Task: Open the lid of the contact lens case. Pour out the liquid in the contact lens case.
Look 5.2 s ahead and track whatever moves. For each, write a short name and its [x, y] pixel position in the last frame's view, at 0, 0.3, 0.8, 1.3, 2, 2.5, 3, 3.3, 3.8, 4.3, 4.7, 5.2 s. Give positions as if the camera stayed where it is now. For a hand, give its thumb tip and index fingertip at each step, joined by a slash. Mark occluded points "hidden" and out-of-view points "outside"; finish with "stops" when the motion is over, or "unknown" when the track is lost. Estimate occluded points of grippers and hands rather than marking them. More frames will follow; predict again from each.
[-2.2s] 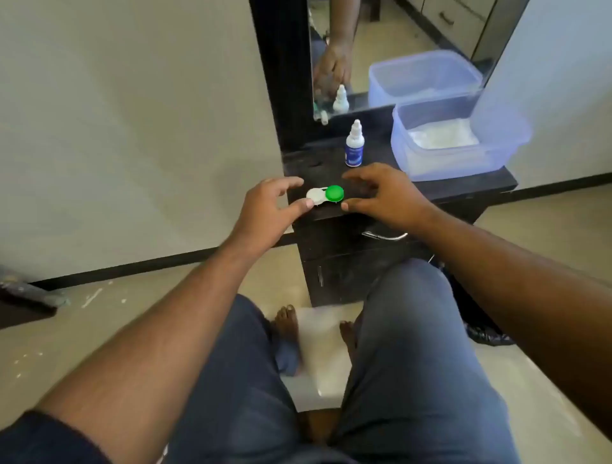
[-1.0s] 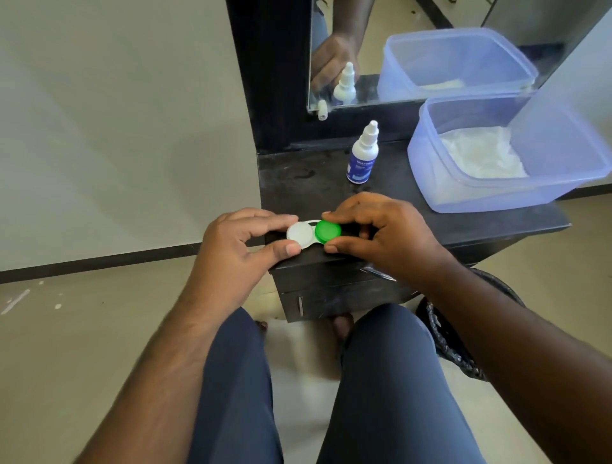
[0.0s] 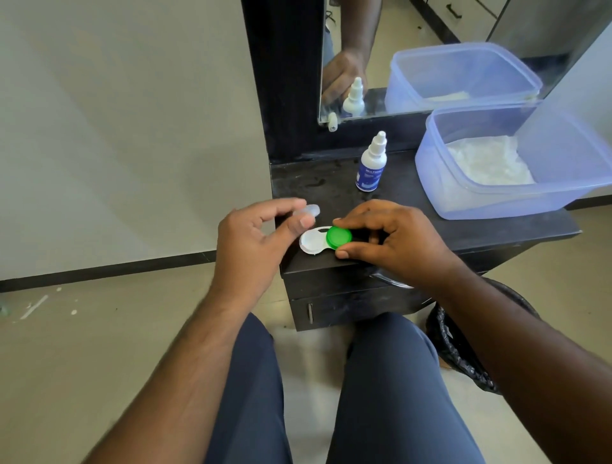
white contact lens case: [325, 239] [325, 241] [325, 240] [325, 241] [326, 242] [327, 242] [328, 241] [328, 242] [328, 241] [350, 238] [471, 273] outside
green lens case cap: [338, 237] [339, 239] [339, 238] [340, 238] [341, 238] [341, 238] [341, 237] [348, 200] [339, 200] [351, 201] stops
left hand: [311, 211]/[311, 201] [310, 182]/[311, 190] [323, 266]/[310, 228] [324, 255]/[313, 221] [321, 252]/[310, 221] [321, 252]/[310, 222] [321, 253]/[312, 220] [323, 253]/[313, 219] [325, 255]/[314, 224] [348, 252]/[336, 222] [470, 289]/[463, 246] outside
right hand: [337, 251]/[331, 219] [337, 252]/[331, 221] [336, 253]/[331, 219] [336, 253]/[336, 226] [335, 258]/[335, 219] [342, 251]/[334, 217] [337, 252]/[329, 218] [352, 208]/[346, 187] [344, 183]/[353, 189] [362, 263]/[365, 218] [476, 290]/[477, 253] outside

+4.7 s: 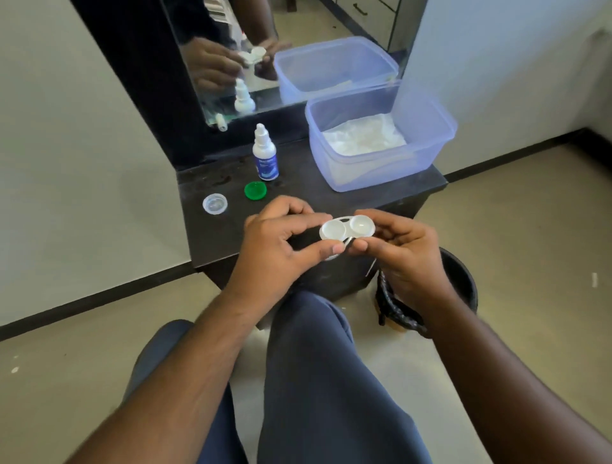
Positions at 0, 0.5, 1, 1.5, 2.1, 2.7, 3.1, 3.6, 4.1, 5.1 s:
white contact lens case: [347, 230] [495, 227] [475, 251] [462, 258] [459, 255] [456, 253] [459, 259] [482, 197] [299, 208] hidden
left hand: [345, 243]/[336, 208] [480, 239]/[475, 204] [427, 186]/[433, 186] [432, 178]/[434, 176] [434, 177]/[438, 173] [438, 182]/[440, 175] [436, 180]/[440, 174] [413, 192]/[411, 196] [263, 238]/[253, 236] [341, 161]/[324, 122]
right hand: [354, 243]/[355, 213] [498, 242]/[503, 218] [474, 265]/[482, 245] [469, 263]/[455, 247] [468, 253]/[452, 240] [465, 255]/[452, 240] [465, 261]/[455, 245] [496, 208]/[489, 185] [306, 217]/[309, 184] [372, 112]/[366, 108]

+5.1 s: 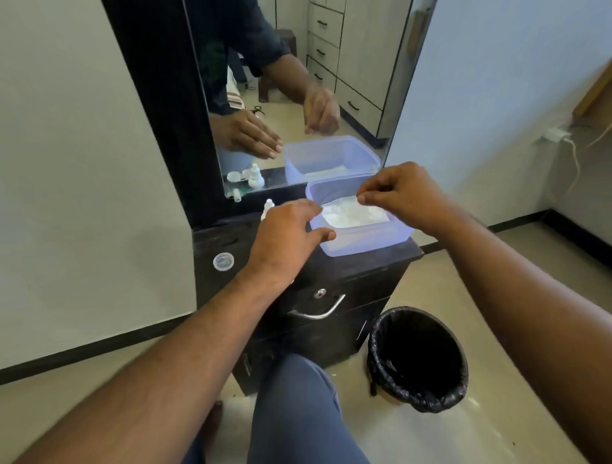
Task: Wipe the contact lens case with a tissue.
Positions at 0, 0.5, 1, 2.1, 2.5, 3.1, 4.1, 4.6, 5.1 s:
white contact lens case: hidden hidden hidden hidden [271, 276] [221, 321] [242, 337] [234, 313] [254, 292]
white tissue: [354, 212] [339, 217] [353, 217] [287, 282] [314, 287] [278, 315] [265, 311] [243, 324] [246, 303]
left hand: [334, 233]/[321, 202] [334, 238]/[325, 216] [333, 236]/[326, 215] [260, 300]/[249, 280] [270, 285]/[263, 269] [219, 337]/[205, 315] [233, 337]/[234, 338] [225, 309]/[226, 320] [248, 283]/[249, 291]
right hand: [359, 197]/[354, 194] [343, 224]/[340, 222] [350, 210]/[347, 213] [302, 245]/[293, 240] [318, 258]/[320, 255] [283, 292]/[281, 273] [242, 309]/[248, 304] [261, 331]/[242, 319] [259, 319]/[242, 290]

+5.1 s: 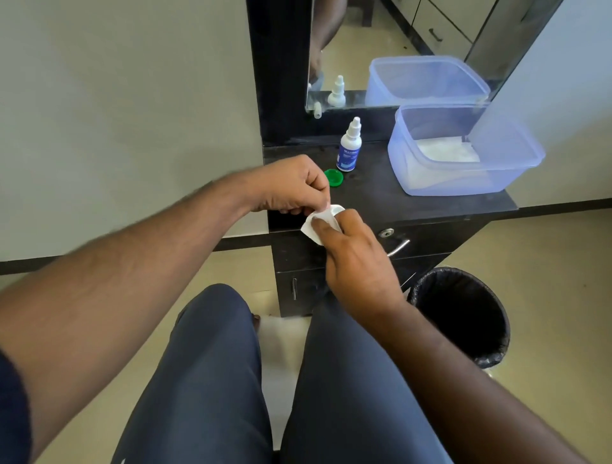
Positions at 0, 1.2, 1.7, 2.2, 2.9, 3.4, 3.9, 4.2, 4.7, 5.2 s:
white contact lens case: [327, 217] [297, 267] [293, 269] [296, 264] [292, 277] [294, 280] [307, 282] [306, 292] [305, 278] [281, 267]
white tissue: [318, 226] [295, 280] [291, 284] [291, 285] [291, 291] [320, 309] [307, 299] [310, 310] [309, 303] [283, 328]
left hand: [322, 207]/[322, 215] [300, 256]/[295, 266] [301, 255]/[294, 267] [288, 251]/[285, 268] [290, 262]/[285, 282] [289, 264]/[283, 283] [300, 270]/[299, 288] [307, 280]/[302, 297] [298, 267]/[298, 287] [270, 263]/[271, 283]
right hand: [331, 244]/[316, 212] [315, 284]/[297, 275] [307, 288]/[285, 276] [311, 294]/[289, 280] [311, 290]/[286, 282] [314, 288]/[291, 279] [322, 295]/[310, 293] [319, 300]/[313, 295] [320, 307]/[308, 295] [288, 300]/[269, 295]

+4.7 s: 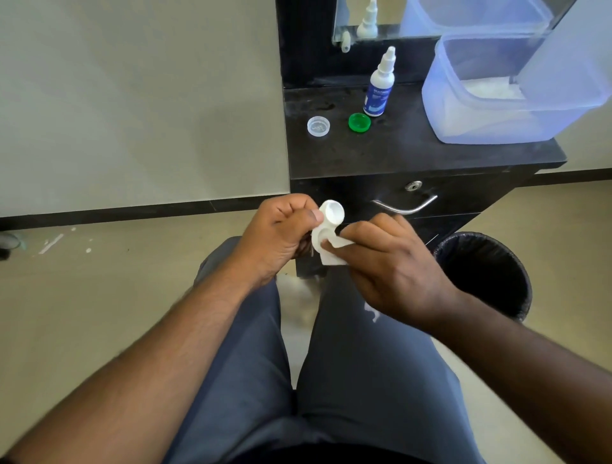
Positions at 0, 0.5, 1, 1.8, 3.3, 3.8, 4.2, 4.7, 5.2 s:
white contact lens case: [328, 223] [303, 212] [305, 223] [324, 241] [326, 249] [334, 245] [345, 239] [335, 247] [332, 237]
white tissue: [331, 249] [304, 272] [384, 230] [342, 234] [357, 247] [356, 238] [357, 259] [346, 232] [359, 253]
left hand: [321, 213]/[320, 232] [291, 208]/[292, 227] [292, 212]/[293, 230] [323, 225]/[315, 243] [324, 233]/[318, 249] [330, 230]/[321, 244] [341, 229]/[328, 246] [332, 231]/[320, 245] [326, 224]/[319, 242]
right hand: [343, 253]/[330, 242] [310, 245]/[290, 239] [392, 207]/[376, 192] [359, 237]/[336, 220] [351, 232]/[342, 217] [348, 220]/[345, 217] [354, 222]/[361, 224] [350, 219]/[354, 220] [340, 214]/[354, 219]

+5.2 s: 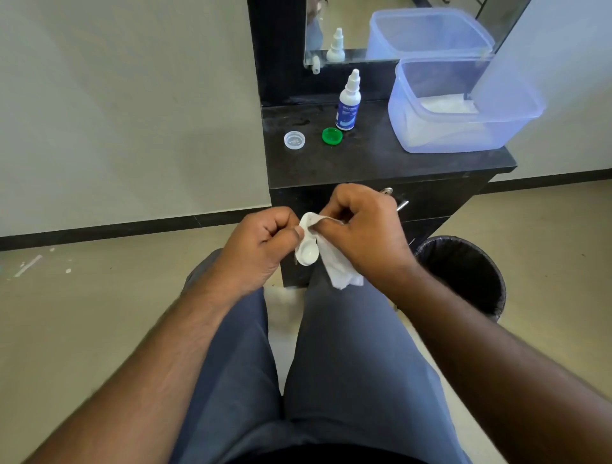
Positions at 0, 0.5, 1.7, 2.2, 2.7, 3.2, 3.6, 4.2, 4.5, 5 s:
white contact lens case: [308, 240] [310, 242] [309, 243] [290, 243] [297, 249] [299, 245] [295, 239] [295, 230] [294, 238] [299, 255]
white tissue: [334, 255] [342, 265] [321, 258] [345, 226] [310, 242] [317, 240] [309, 253] [306, 260] [304, 269] [320, 212]
left hand: [302, 229]/[296, 245] [308, 228]/[297, 246] [306, 230]/[296, 246] [279, 236]/[269, 254] [297, 241]/[293, 248] [298, 229]/[297, 241] [288, 224]/[281, 240] [283, 226]/[277, 236] [286, 239]/[278, 241] [294, 239]/[291, 255]
right hand: [314, 219]/[328, 223] [313, 235]/[333, 229] [321, 233]/[304, 232] [358, 212]/[347, 202] [312, 232]/[302, 223] [315, 213]/[309, 206] [315, 220]/[310, 214] [303, 236]/[288, 242] [301, 244]/[284, 253] [323, 215]/[307, 211]

